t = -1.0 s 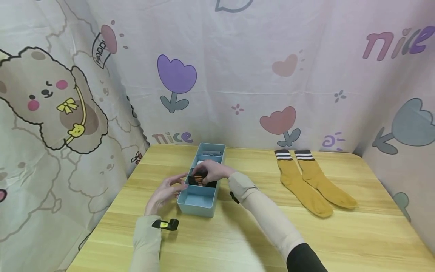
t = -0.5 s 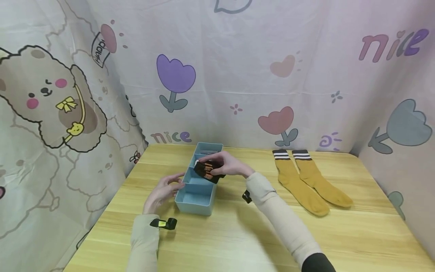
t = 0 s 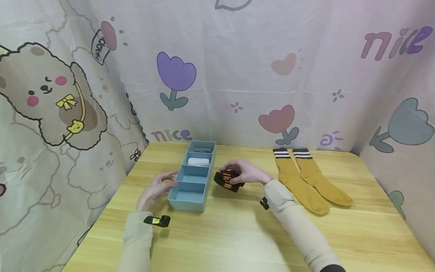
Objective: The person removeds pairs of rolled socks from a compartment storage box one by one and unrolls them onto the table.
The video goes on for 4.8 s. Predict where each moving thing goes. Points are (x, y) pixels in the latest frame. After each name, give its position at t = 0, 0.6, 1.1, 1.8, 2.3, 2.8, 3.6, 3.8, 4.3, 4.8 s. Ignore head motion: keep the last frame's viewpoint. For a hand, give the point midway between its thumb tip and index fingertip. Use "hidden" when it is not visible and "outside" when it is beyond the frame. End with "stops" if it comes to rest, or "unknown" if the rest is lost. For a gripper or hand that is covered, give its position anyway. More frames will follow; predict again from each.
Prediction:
brown sock with orange trim: (228, 180) (243, 192) (246, 193) (246, 198) (247, 198) (245, 198) (246, 197) stops
brown sock with orange trim: (230, 182) (245, 195) (248, 196) stops
left hand: (172, 178) (223, 186) (234, 194) (235, 203) (234, 205) (233, 207) stops
right hand: (221, 178) (238, 191) (246, 195) (246, 193) (244, 192) (241, 185) (239, 183) (239, 181) (240, 175) (240, 177)

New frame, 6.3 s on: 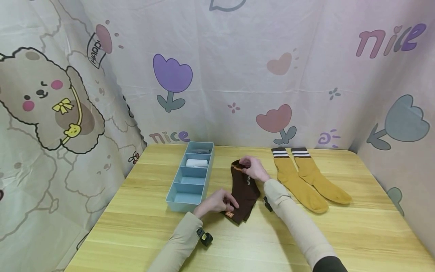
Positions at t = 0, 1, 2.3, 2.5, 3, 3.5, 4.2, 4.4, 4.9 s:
brown sock with orange trim: (244, 190) (242, 191) (242, 191) (240, 189) (239, 185) (238, 181) (235, 176) (234, 174) (236, 166)
brown sock with orange trim: (247, 196) (243, 196) (240, 196) (238, 194) (236, 191) (235, 188) stops
left hand: (231, 211) (220, 201) (225, 182) (223, 178) (223, 169) (223, 165) (222, 162) (221, 160) (224, 154)
right hand: (237, 168) (250, 179) (257, 205) (254, 205) (246, 203) (241, 200) (235, 196) (234, 194) (235, 188)

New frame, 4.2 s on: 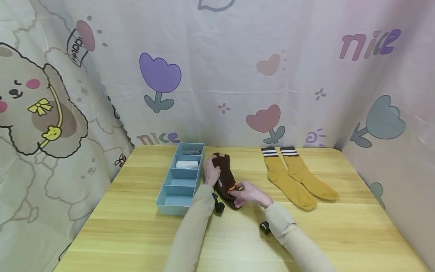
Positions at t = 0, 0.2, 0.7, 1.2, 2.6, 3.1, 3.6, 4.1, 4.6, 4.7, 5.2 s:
brown sock with orange trim: (226, 176) (226, 174) (228, 167) (238, 169) (244, 168) (244, 164) stops
brown sock with orange trim: (224, 186) (224, 186) (224, 186) (224, 186) (221, 176) (221, 171) (221, 167) (222, 167) (221, 171) stops
left hand: (213, 163) (212, 161) (215, 154) (225, 156) (230, 166) (230, 162) stops
right hand: (226, 196) (225, 195) (226, 189) (243, 190) (238, 192) (236, 187) (235, 186) (237, 185) (241, 182) stops

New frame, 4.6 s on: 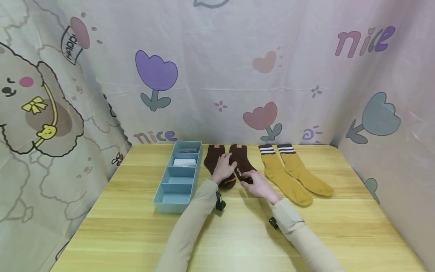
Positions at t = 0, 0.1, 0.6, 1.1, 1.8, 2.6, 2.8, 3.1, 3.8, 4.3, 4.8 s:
blue compartment storage box: (179, 176) (179, 176) (179, 176) (179, 176) (179, 176) (180, 177) (179, 177) (181, 180) (182, 188) stops
pair of white socks: (185, 162) (185, 162) (185, 162) (185, 162) (185, 162) (185, 162) (185, 162) (185, 162) (185, 162) (179, 176) (178, 178)
left hand: (230, 158) (229, 158) (228, 158) (224, 156) (200, 158) (160, 172) (159, 174) (159, 177) (161, 186) stops
right hand: (238, 180) (239, 180) (239, 177) (240, 175) (235, 174) (233, 174) (230, 174) (223, 173) (191, 167) (177, 176) (173, 179)

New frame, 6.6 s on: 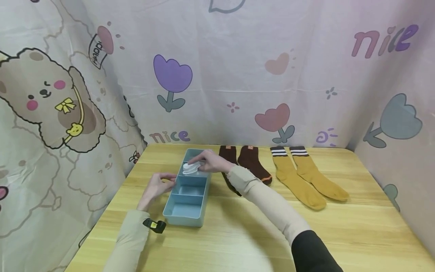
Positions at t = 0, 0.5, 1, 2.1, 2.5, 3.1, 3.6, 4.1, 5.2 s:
pair of white socks: (192, 168) (205, 182) (235, 203) (247, 218) (247, 223) stops
left hand: (170, 183) (184, 181) (219, 202) (233, 218) (241, 228) (240, 234) (239, 235) stops
right hand: (188, 168) (203, 182) (234, 203) (252, 219) (250, 217) (248, 217) (248, 212) (248, 206) (250, 201)

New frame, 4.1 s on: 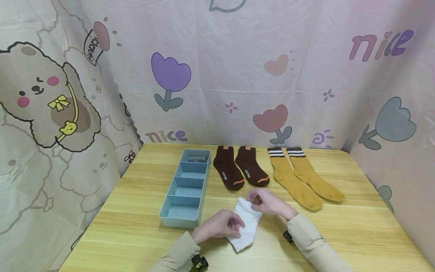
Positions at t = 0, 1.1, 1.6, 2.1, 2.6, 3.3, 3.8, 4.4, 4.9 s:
pair of white socks: (247, 224) (246, 223) (246, 223) (247, 222) (246, 222) (246, 222) (244, 221) (241, 223) (237, 223)
left hand: (238, 236) (236, 238) (235, 238) (235, 239) (228, 236) (231, 226) (227, 217) (226, 212) (221, 204)
right hand: (247, 207) (248, 202) (247, 206) (249, 198) (254, 205) (261, 221) (260, 227) (253, 235) (249, 238)

